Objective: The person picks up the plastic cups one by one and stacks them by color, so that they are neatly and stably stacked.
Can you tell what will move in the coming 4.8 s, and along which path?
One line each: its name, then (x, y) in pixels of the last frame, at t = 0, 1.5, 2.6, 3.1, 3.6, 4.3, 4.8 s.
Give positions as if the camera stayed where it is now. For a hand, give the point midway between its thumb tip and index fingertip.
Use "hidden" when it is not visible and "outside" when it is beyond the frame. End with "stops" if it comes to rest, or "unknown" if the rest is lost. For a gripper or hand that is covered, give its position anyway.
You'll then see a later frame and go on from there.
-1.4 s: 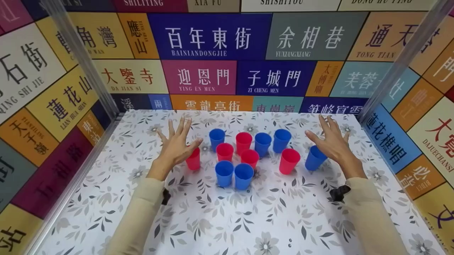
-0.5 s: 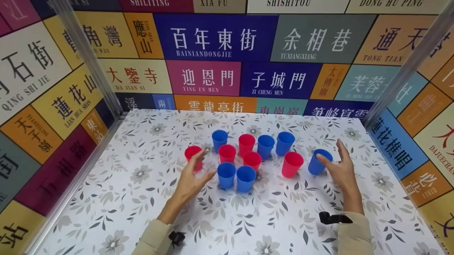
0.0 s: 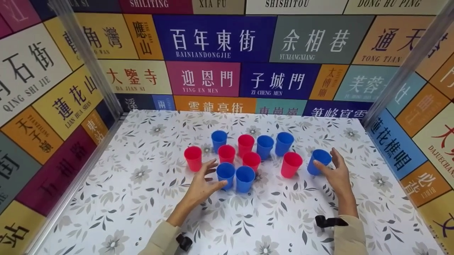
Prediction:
blue plastic cup: (226, 175) (223, 171) (263, 139) (284, 134) (294, 131) (315, 143) (315, 157)
left hand: (226, 166) (229, 163) (269, 130) (290, 125) (301, 122) (322, 134) (326, 139)
right hand: (329, 151) (319, 151) stops

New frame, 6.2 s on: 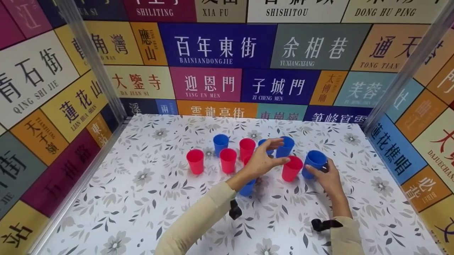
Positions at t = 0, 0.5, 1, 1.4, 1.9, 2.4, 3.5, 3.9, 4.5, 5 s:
blue plastic cup: (248, 188) (248, 188) (248, 188) (246, 182) (247, 182) (250, 181) (283, 157) (295, 145) (306, 140) (315, 143)
left hand: (291, 145) (267, 155) (251, 166) (250, 172) (252, 176) (255, 173) (289, 148) (302, 137) (311, 131) (320, 134)

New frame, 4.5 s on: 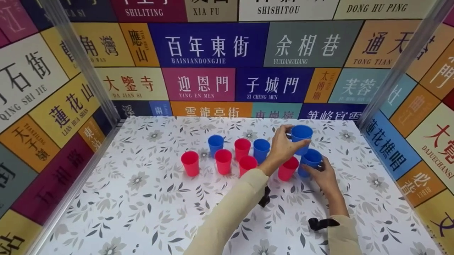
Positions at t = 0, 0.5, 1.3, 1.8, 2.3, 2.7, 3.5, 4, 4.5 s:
blue plastic cup: (301, 139) (310, 141) (312, 157) stops
left hand: (305, 130) (315, 132) (320, 136) (309, 129) (285, 123) (259, 122) (225, 123) (223, 127) (222, 131)

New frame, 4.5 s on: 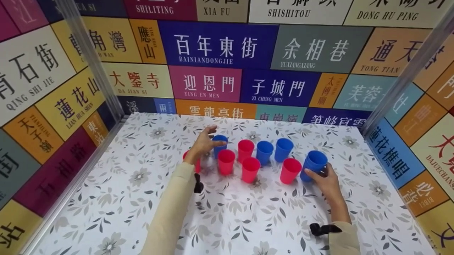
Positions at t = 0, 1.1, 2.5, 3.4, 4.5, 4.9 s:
blue plastic cup: (220, 145) (220, 143) (245, 135) (285, 136) (323, 147) (320, 147)
left hand: (226, 131) (227, 136) (252, 124) (294, 127) (333, 138) (330, 138)

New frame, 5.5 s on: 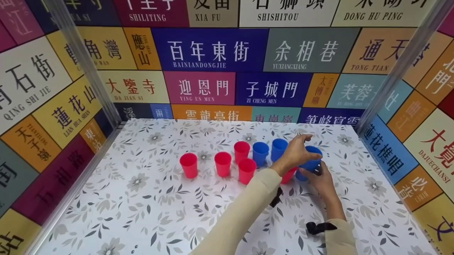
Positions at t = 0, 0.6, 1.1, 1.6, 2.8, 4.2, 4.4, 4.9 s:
left hand: (321, 142) (299, 134) (279, 130) (268, 131) (265, 142) (267, 145) stops

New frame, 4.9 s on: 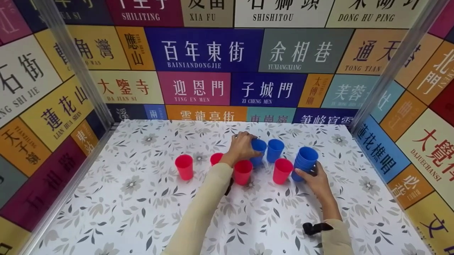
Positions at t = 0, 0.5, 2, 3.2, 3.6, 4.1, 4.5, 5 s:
blue plastic cup: (258, 151) (262, 148) (306, 135) (308, 155) stops
left hand: (264, 143) (268, 140) (313, 126) (289, 132) (284, 136) (281, 139) (280, 140) (277, 141)

